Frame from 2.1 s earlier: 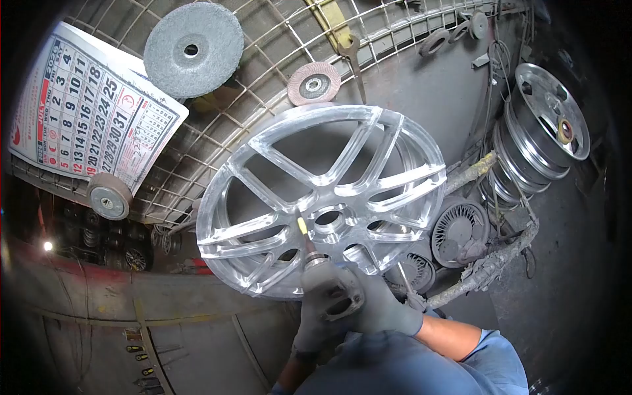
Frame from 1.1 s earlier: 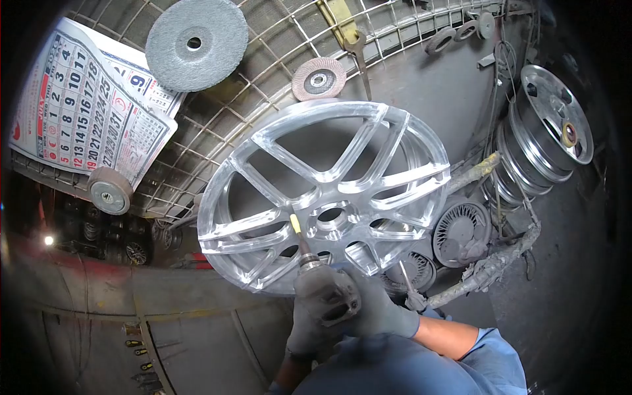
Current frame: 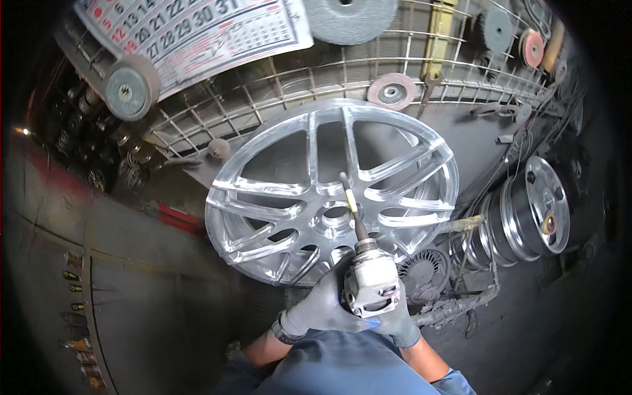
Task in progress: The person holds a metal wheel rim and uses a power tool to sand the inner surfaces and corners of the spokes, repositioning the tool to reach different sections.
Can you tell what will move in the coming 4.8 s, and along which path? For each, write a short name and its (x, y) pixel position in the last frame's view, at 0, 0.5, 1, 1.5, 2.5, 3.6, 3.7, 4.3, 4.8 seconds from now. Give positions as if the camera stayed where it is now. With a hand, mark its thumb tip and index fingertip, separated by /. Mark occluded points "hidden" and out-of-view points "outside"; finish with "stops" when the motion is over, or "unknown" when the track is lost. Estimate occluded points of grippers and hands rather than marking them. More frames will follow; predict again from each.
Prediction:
gray power grinder with yellow sanding tip: (371, 267) (349, 254) (350, 253) (362, 254) (346, 254) (348, 247) (352, 246) stops
left hand: (374, 325)/(368, 252) (351, 307)/(348, 246) (348, 305)/(349, 245) (358, 303)/(357, 247) (357, 300)/(348, 243) (360, 294)/(352, 239) (361, 296)/(355, 241) (356, 296)/(352, 236) (355, 293)/(350, 236)
right hand: (349, 316)/(358, 270) (332, 297)/(340, 264) (331, 292)/(342, 261) (340, 291)/(354, 259) (330, 294)/(338, 260) (333, 291)/(341, 258) (335, 290)/(344, 258) stops

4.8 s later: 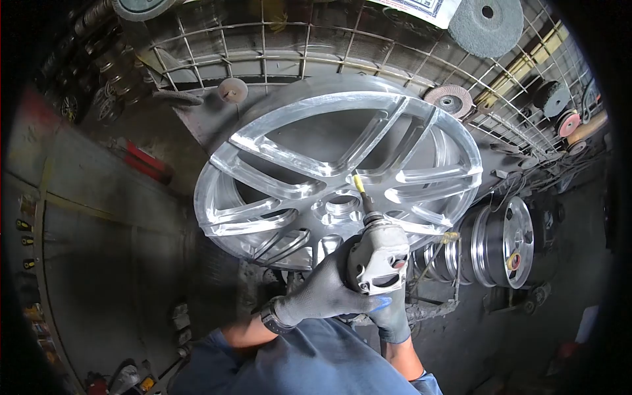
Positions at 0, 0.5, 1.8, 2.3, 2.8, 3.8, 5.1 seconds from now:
gray power grinder with yellow sanding tip: (380, 246) (380, 250) (374, 256) (404, 260) (450, 247) (459, 237) (460, 244)
left hand: (384, 305)/(376, 238) (379, 309)/(371, 240) (370, 313)/(370, 246) (391, 318)/(395, 250) (420, 327)/(434, 239) (432, 334)/(446, 238) (431, 335)/(445, 236)
right hand: (349, 289)/(364, 259) (350, 290)/(368, 261) (343, 297)/(362, 263) (369, 290)/(387, 263) (403, 285)/(430, 251) (413, 283)/(450, 239) (413, 286)/(448, 244)

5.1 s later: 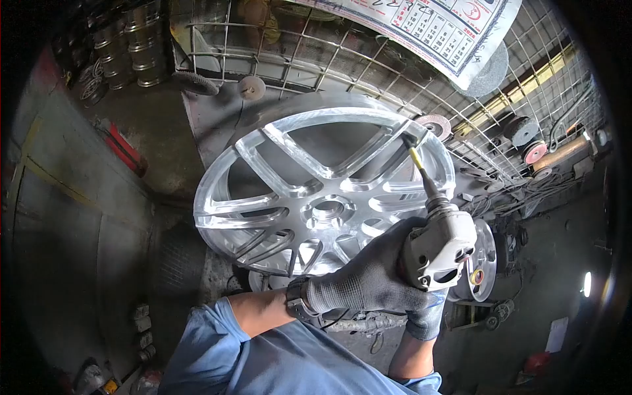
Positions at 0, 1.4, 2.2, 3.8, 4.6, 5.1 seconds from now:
gray power grinder with yellow sanding tip: (443, 234) (375, 251) (384, 255) (434, 238) (450, 231) (447, 243)
left hand: (431, 302)/(433, 225) (371, 301)/(372, 244) (377, 306)/(383, 245) (418, 303)/(422, 228) (442, 304)/(440, 225) (432, 310)/(435, 231)
right hand: (404, 273)/(429, 240) (351, 282)/(365, 258) (354, 287)/(372, 259) (397, 278)/(423, 240) unknown

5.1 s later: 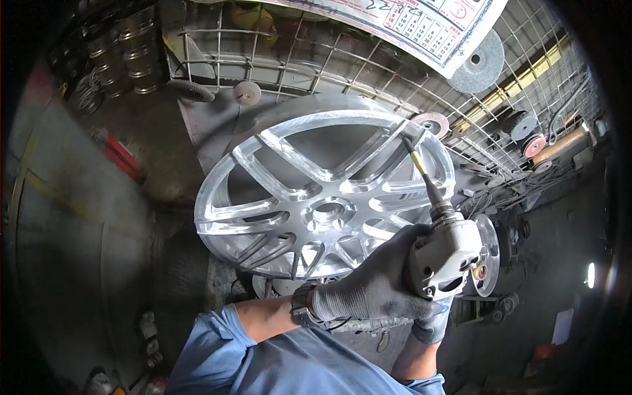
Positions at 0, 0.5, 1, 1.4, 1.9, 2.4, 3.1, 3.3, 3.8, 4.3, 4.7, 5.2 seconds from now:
gray power grinder with yellow sanding tip: (447, 243) (437, 241) (427, 241) (431, 237) (426, 240) (419, 247) (418, 250) (404, 251) (392, 253) (390, 253) (431, 241) (399, 252)
left hand: (434, 310)/(435, 231) (428, 308)/(429, 230) (424, 310)/(421, 229) (424, 307)/(425, 225) (420, 303)/(417, 227) (409, 307)/(412, 236) (406, 308)/(410, 238) (398, 308)/(399, 241) (386, 307)/(388, 245) (386, 303)/(387, 244) (415, 304)/(422, 229) (391, 305)/(391, 238)

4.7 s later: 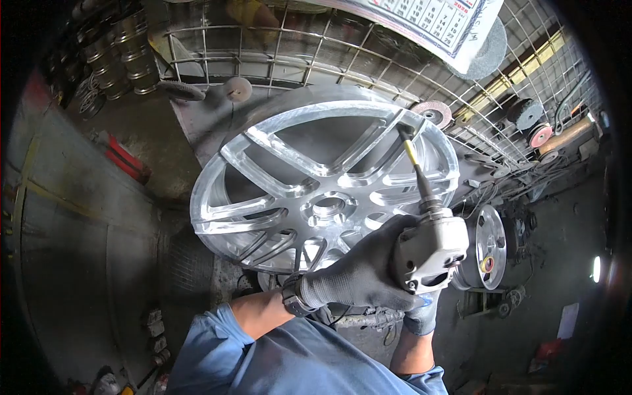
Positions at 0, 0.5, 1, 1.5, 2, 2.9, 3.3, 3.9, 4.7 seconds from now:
gray power grinder with yellow sanding tip: (433, 238) (400, 249) (384, 252) (371, 251) (366, 252) (380, 254) (365, 254) (372, 253) (408, 242)
left hand: (415, 307)/(423, 226) (390, 305)/(392, 235) (378, 302)/(382, 244) (374, 304)/(374, 241) (370, 304)/(371, 249) (379, 309)/(382, 245) (369, 305)/(368, 251) (375, 303)/(372, 245) (396, 302)/(398, 227)
right hand: (390, 283)/(422, 242) (366, 289)/(387, 257) (357, 285)/(373, 256) (346, 289)/(361, 260) (344, 291)/(355, 258) (354, 293)/(370, 256) (343, 292)/(355, 257) (347, 290)/(361, 254) (367, 287)/(398, 252)

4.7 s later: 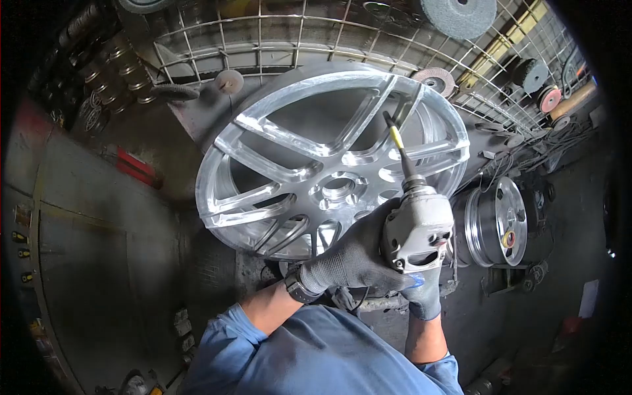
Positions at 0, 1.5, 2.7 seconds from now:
gray power grinder with yellow sanding tip: (420, 217) (377, 221) (412, 273)
left hand: (409, 283)/(407, 202) (387, 276)/(381, 220) (340, 252)/(347, 233)
right hand: (380, 269)/(411, 229) (354, 270)/(366, 229) (386, 312)/(398, 279)

